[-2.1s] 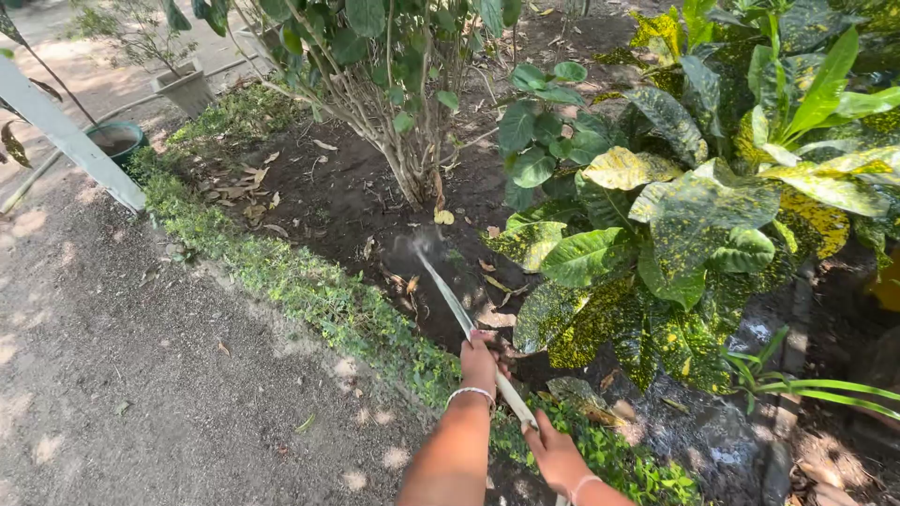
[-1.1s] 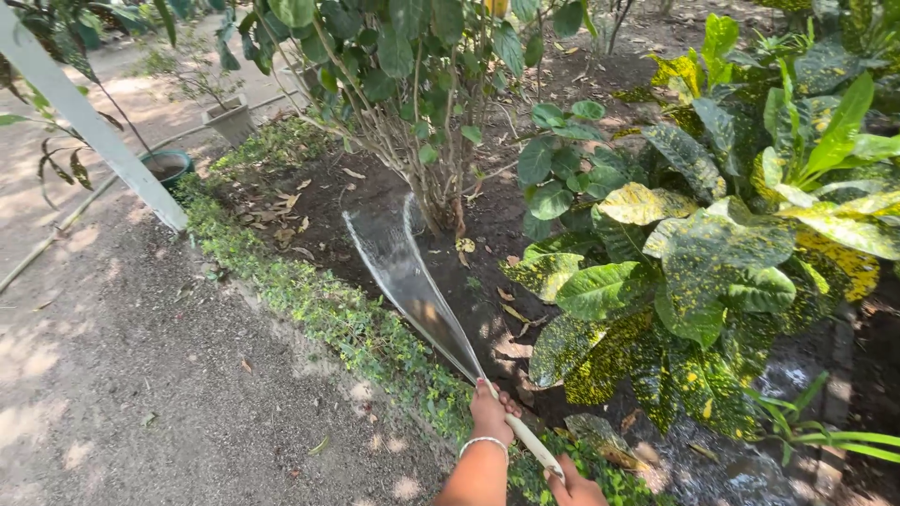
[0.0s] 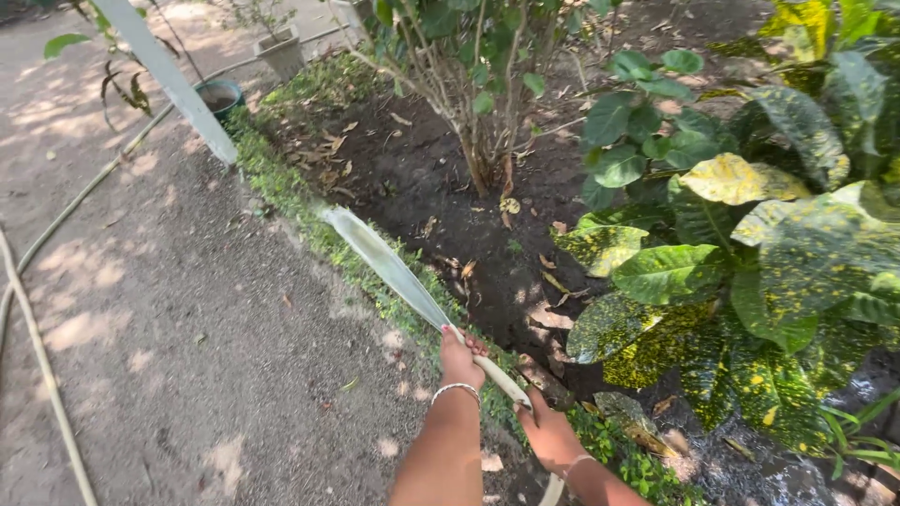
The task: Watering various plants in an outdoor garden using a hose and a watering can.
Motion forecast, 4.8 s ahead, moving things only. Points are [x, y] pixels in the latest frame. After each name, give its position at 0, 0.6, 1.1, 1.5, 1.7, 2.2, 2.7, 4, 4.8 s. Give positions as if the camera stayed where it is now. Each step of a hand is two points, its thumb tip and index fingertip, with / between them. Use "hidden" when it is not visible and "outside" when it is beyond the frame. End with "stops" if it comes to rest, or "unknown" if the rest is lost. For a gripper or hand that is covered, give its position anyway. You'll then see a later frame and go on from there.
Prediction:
pale yellow garden hose: [503, 382] [594, 467] [552, 413] [586, 443] [637, 491] outside [606, 457] [609, 453] [667, 492]
left hand: [443, 326]/[460, 333] [523, 411]/[545, 420] [478, 352]/[500, 359] [512, 377]/[534, 385] [558, 420]/[579, 429] outside [527, 378]/[549, 390] [543, 383]/[565, 393] [657, 395]/[669, 414]
right hand: [518, 408]/[525, 404] [620, 498]/[622, 478] [570, 446]/[577, 420] [605, 478]/[610, 463] outside/[671, 505] outside [626, 492]/[631, 467] [613, 475]/[619, 457] outside/[657, 490]

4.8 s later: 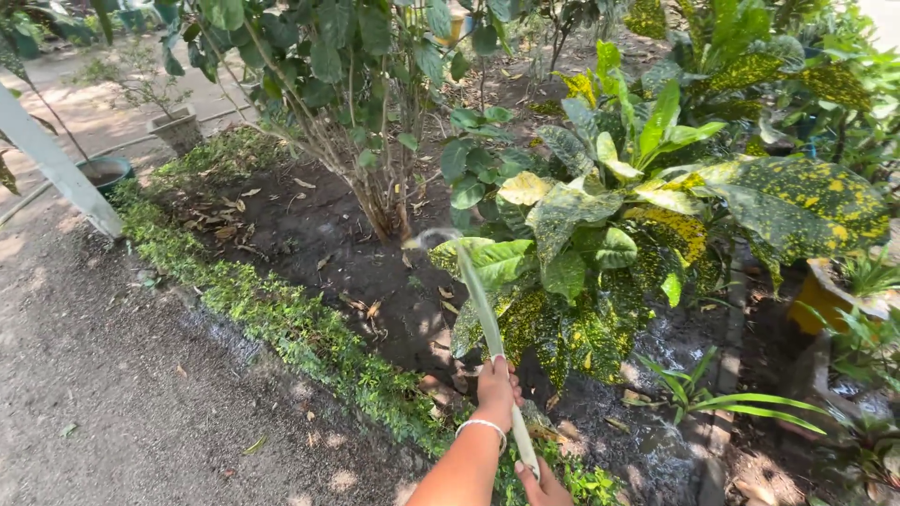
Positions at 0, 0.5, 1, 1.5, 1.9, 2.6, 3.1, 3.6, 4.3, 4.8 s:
pale yellow garden hose: [523, 441] [518, 499] outside outside outside outside outside [591, 464] [570, 444] [565, 431]
left hand: [499, 356]/[509, 370] [488, 409]/[501, 428] [572, 466]/[583, 490] [568, 442]/[576, 466] [594, 449]/[601, 474] [620, 419]/[625, 441] [583, 404]/[592, 422] [575, 359]/[585, 380] [535, 346]/[549, 363] [543, 331]/[555, 351]
right hand: [520, 463]/[527, 451] outside outside outside outside outside outside [582, 481]/[582, 493] [562, 458]/[563, 456] [554, 444]/[555, 436]

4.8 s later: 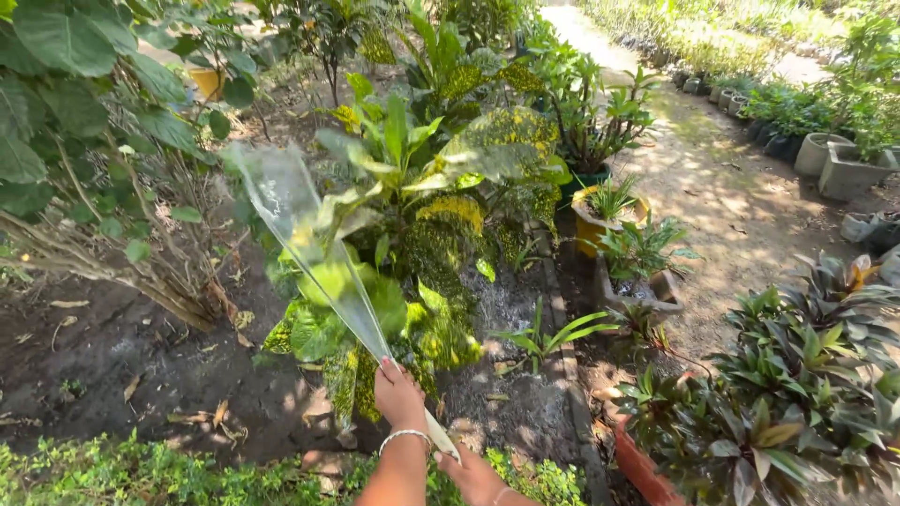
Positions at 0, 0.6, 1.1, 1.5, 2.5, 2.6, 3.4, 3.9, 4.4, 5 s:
pale yellow garden hose: [440, 439] [441, 435] [440, 441] [443, 449] outside outside outside outside outside outside
left hand: [384, 359]/[403, 371] [406, 346]/[421, 364] [391, 361]/[409, 374] [384, 375]/[404, 385] [352, 475]/[371, 484] [363, 477]/[383, 487] outside outside outside outside
right hand: [438, 456]/[438, 446] [438, 449]/[440, 437] [438, 459]/[440, 452] [443, 469]/[446, 462] outside outside outside outside outside outside

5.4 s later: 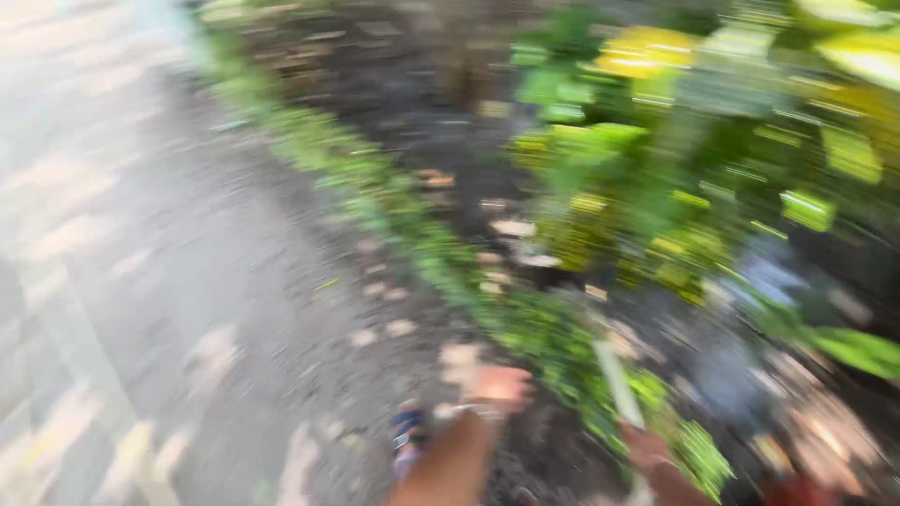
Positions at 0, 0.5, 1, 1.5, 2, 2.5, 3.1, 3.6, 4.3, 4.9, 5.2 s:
pale yellow garden hose: [624, 401] [602, 299] [603, 312] [592, 348] [586, 354] [624, 388] [634, 445] [523, 445] outside outside outside
left hand: [519, 388]/[528, 381] [620, 300]/[605, 298] [627, 335]/[616, 329] [578, 283]/[586, 296] [570, 283]/[576, 289] [598, 319]/[607, 328] [607, 364]/[618, 380] [442, 402]/[463, 405] outside outside outside
right hand: [623, 424]/[618, 423] [599, 330]/[590, 341] [602, 354]/[586, 361] [589, 362]/[589, 381] [585, 378]/[586, 394] [626, 419]/[633, 426] [635, 475]/[646, 471] [538, 458]/[543, 442] outside outside outside

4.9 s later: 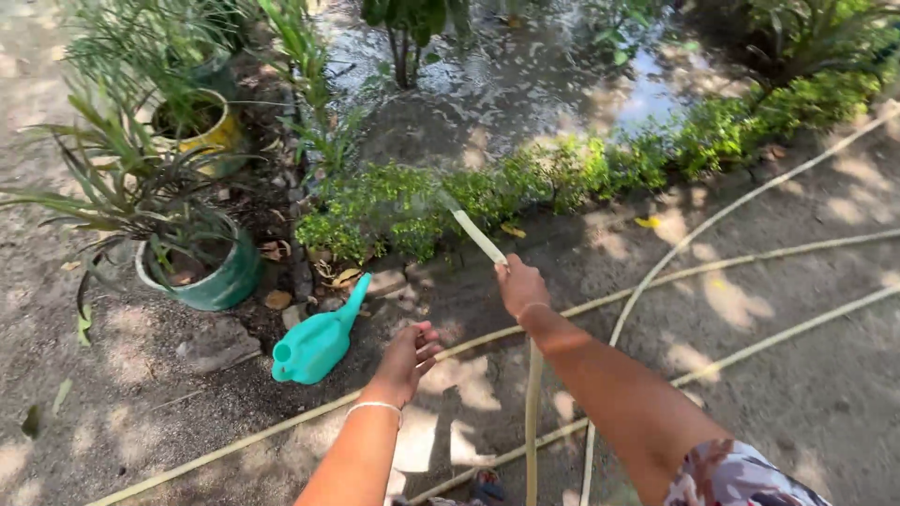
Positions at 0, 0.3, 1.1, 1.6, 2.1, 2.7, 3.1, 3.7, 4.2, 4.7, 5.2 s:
pale yellow garden hose: [489, 249] [496, 226] [475, 190] [496, 172] [485, 162] [482, 155] [495, 165] [505, 160] [512, 151] [525, 151] [508, 164]
left hand: [416, 327]/[427, 325] [404, 301]/[414, 301] [438, 224]/[447, 227] [491, 174]/[488, 183] [488, 165]/[482, 158] [492, 156]/[486, 149] [509, 166]/[509, 159] [522, 161]/[523, 152] [533, 151]/[538, 140] [551, 146]/[557, 133] [524, 152]/[525, 142]
right hand: [498, 266]/[506, 267] [509, 245]/[514, 245] [487, 210]/[497, 212] [499, 189]/[508, 195] [485, 171]/[493, 176] [477, 158]/[486, 166] [487, 163]/[497, 169] [495, 161]/[505, 167] [500, 161]/[509, 168] [513, 161]/[525, 167] [501, 173]/[509, 177]

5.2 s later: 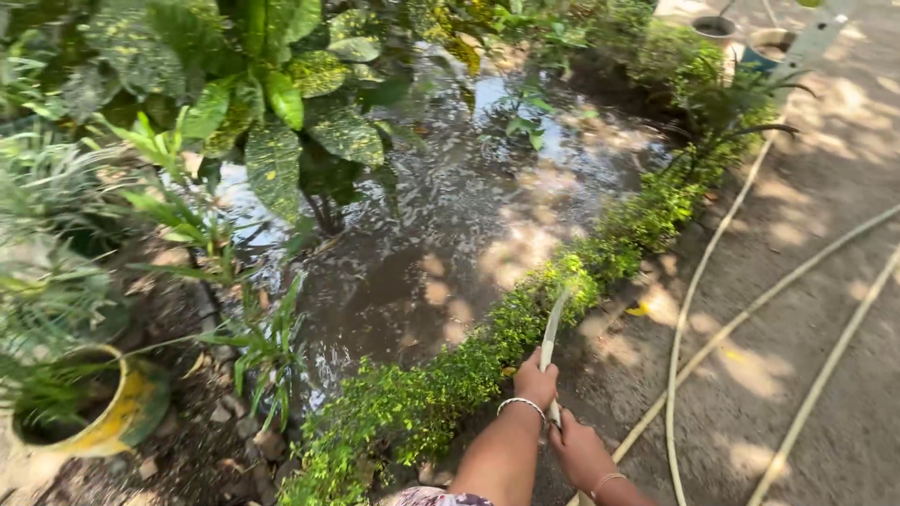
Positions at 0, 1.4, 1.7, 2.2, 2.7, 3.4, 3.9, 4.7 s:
pale yellow garden hose: [553, 408] [610, 382] [577, 371] [539, 407] [490, 408] [469, 442] [473, 425] [473, 425]
left hand: [552, 367]/[542, 345] [508, 426]/[508, 425] outside outside outside outside outside outside
right hand: [551, 426]/[557, 419] [633, 405]/[642, 405] [589, 388]/[600, 391] [553, 430]/[550, 405] [510, 430]/[505, 414] [472, 449]/[471, 437] [472, 470]/[468, 448] outside

